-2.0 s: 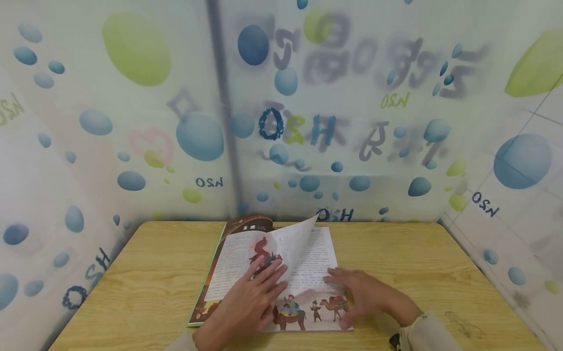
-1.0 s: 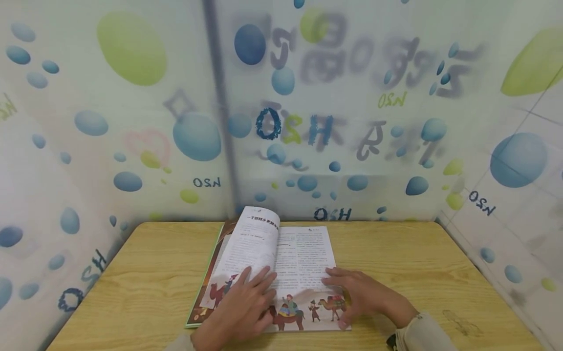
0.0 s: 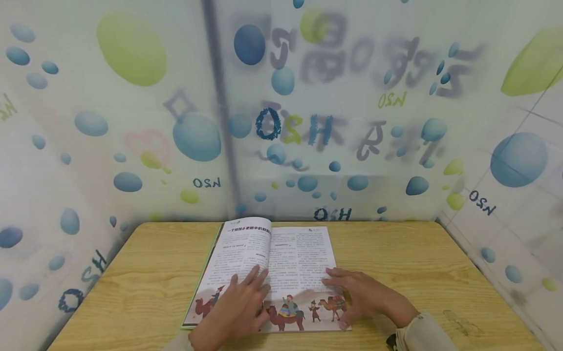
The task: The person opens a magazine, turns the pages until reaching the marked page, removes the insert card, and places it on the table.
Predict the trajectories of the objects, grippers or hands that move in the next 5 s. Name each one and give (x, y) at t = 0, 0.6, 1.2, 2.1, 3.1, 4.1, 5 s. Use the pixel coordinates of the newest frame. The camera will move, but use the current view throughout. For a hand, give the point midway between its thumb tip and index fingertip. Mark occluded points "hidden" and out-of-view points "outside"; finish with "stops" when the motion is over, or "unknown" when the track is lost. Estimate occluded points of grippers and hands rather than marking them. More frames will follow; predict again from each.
left hand: (263, 299) (269, 300) (275, 308) (288, 302) (280, 302) (265, 300) (262, 293)

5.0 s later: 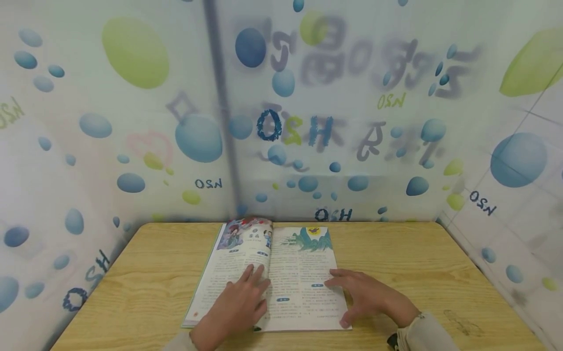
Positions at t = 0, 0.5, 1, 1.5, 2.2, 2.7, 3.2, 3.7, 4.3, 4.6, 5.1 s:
left hand: (263, 292) (263, 293) (266, 294) (283, 310) (288, 302) (290, 302) (285, 305) (278, 308) (272, 304) (268, 303) (266, 299)

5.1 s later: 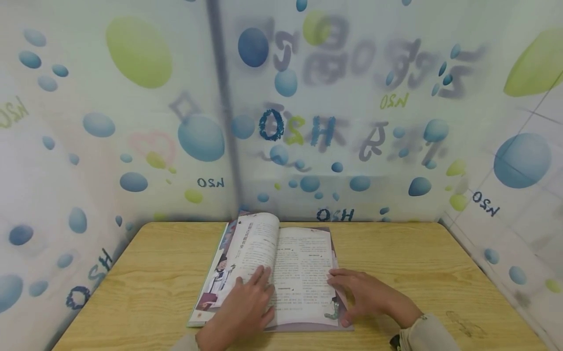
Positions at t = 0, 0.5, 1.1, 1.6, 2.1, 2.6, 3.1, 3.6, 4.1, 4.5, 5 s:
left hand: (267, 299) (269, 299) (274, 308) (273, 308) (272, 306) (272, 305) (284, 304) (290, 306) (286, 308) (276, 310) (268, 311)

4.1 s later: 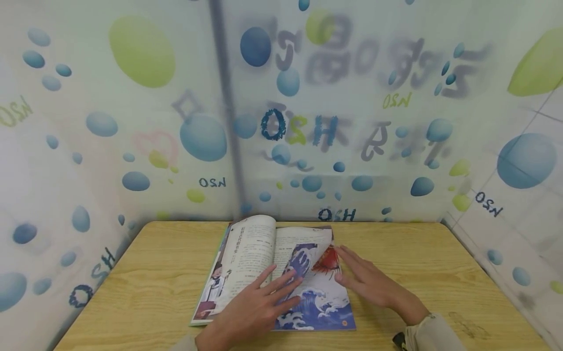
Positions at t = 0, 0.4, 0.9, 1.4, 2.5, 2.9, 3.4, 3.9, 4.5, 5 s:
left hand: (287, 308) (277, 310) (269, 310) (264, 301) (279, 310) (279, 313) (279, 306) (292, 306) (292, 308) (280, 304)
right hand: (332, 261) (329, 300) (330, 304) (330, 304) (328, 302) (328, 299) (326, 296) (329, 275) (335, 261) (329, 300)

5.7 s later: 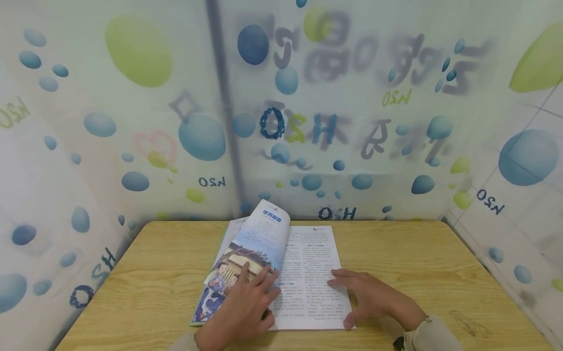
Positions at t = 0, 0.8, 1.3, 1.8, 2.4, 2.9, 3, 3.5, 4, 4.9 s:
left hand: (270, 302) (265, 293) (265, 293) (271, 295) (286, 315) (286, 306) (287, 304) (294, 309) (298, 325) (274, 306)

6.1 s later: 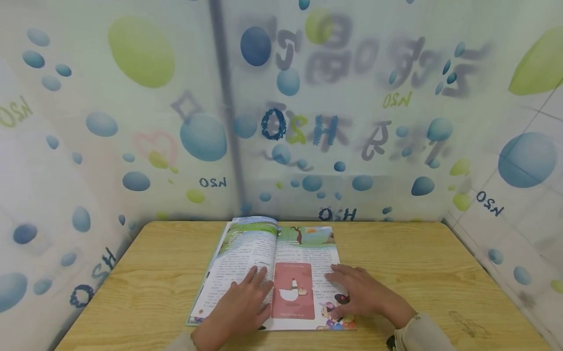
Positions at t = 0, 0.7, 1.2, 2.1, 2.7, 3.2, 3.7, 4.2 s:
pink insert card with goose picture: (293, 291) (293, 291) (293, 291) (294, 292) (295, 296) (296, 294) (303, 285) (332, 275)
right hand: (322, 295) (304, 281) (293, 284) (292, 282) (296, 278) (300, 271) (310, 258) (337, 248)

